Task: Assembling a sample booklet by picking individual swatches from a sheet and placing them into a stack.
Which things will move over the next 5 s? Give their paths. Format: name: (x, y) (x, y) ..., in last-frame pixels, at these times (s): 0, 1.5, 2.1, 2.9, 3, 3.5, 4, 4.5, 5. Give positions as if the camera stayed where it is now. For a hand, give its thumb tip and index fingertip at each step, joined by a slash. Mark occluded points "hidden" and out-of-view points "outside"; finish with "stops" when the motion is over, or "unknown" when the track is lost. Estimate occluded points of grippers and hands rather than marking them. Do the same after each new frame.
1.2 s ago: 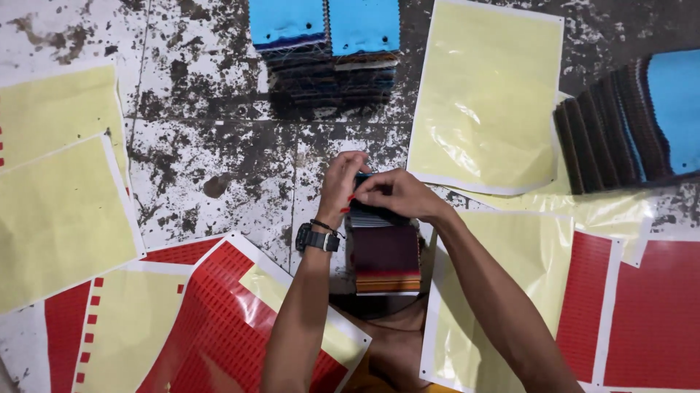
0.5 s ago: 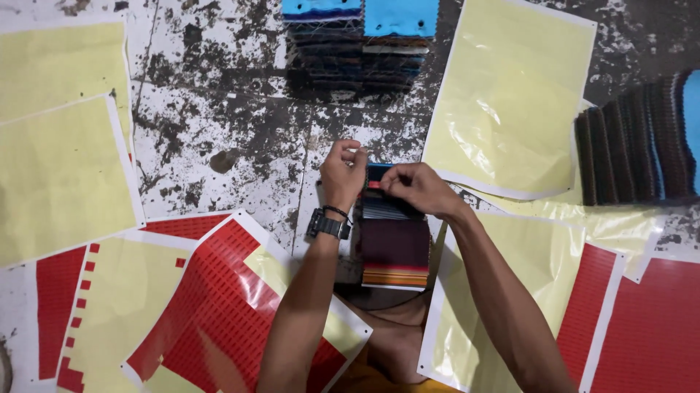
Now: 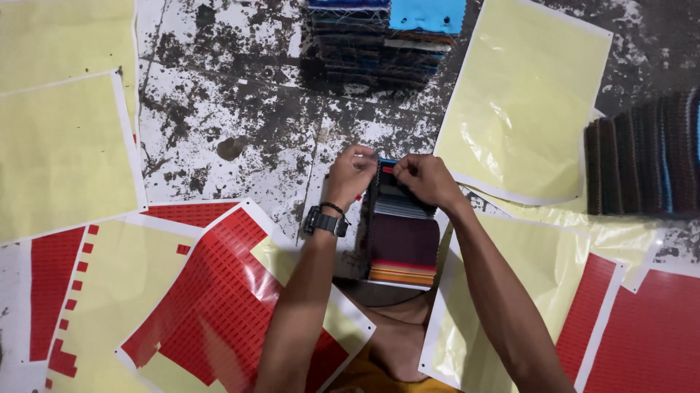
small red sticker: (359, 198) (353, 201) (351, 193) (392, 176) (389, 172) hidden hidden hidden hidden
left hand: (373, 169)/(373, 156) (369, 164)/(366, 156) (367, 155)/(365, 145) (366, 142)/(367, 134) (372, 153)/(370, 143) (384, 170)/(378, 154) (386, 169)/(378, 148) (391, 166)/(396, 180) (395, 167)/(385, 144)
right hand: (401, 179)/(397, 177) (408, 172)/(407, 166) (409, 176)/(411, 175) (402, 182)/(397, 180) (403, 179)/(397, 178) (388, 173)/(394, 176) (419, 174)/(419, 169) (418, 202)/(416, 182) (405, 208)/(387, 147)

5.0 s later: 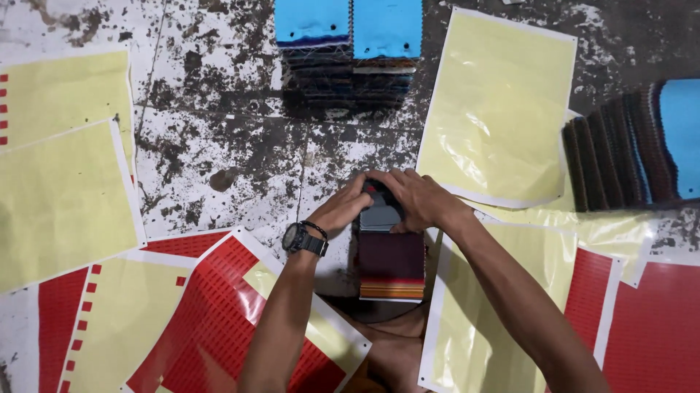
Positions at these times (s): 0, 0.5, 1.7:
left hand: (378, 194)/(368, 171) (365, 223)/(371, 169) (383, 239)/(386, 225)
right hand: (396, 231)/(371, 173) (397, 192)/(381, 165) (390, 312)/(394, 286)

